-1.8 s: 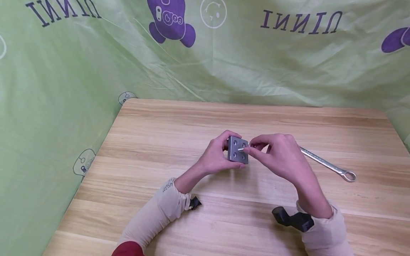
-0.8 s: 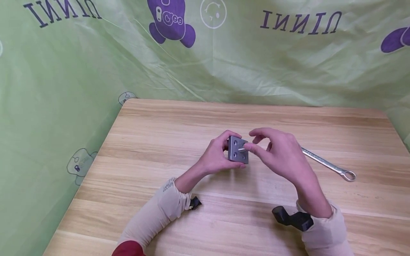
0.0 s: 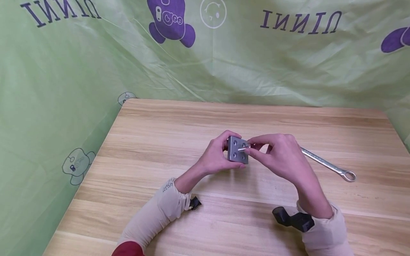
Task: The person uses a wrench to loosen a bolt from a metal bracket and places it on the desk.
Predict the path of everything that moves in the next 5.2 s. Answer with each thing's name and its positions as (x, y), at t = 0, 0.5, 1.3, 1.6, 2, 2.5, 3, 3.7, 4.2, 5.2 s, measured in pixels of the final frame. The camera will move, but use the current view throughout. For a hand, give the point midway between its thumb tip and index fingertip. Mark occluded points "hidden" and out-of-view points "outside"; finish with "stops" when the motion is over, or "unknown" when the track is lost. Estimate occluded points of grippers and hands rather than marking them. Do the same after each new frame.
right hand: (247, 149) (251, 152) (250, 150) (249, 150) (250, 150) (247, 146) (249, 149) (249, 149) (251, 141) (250, 149)

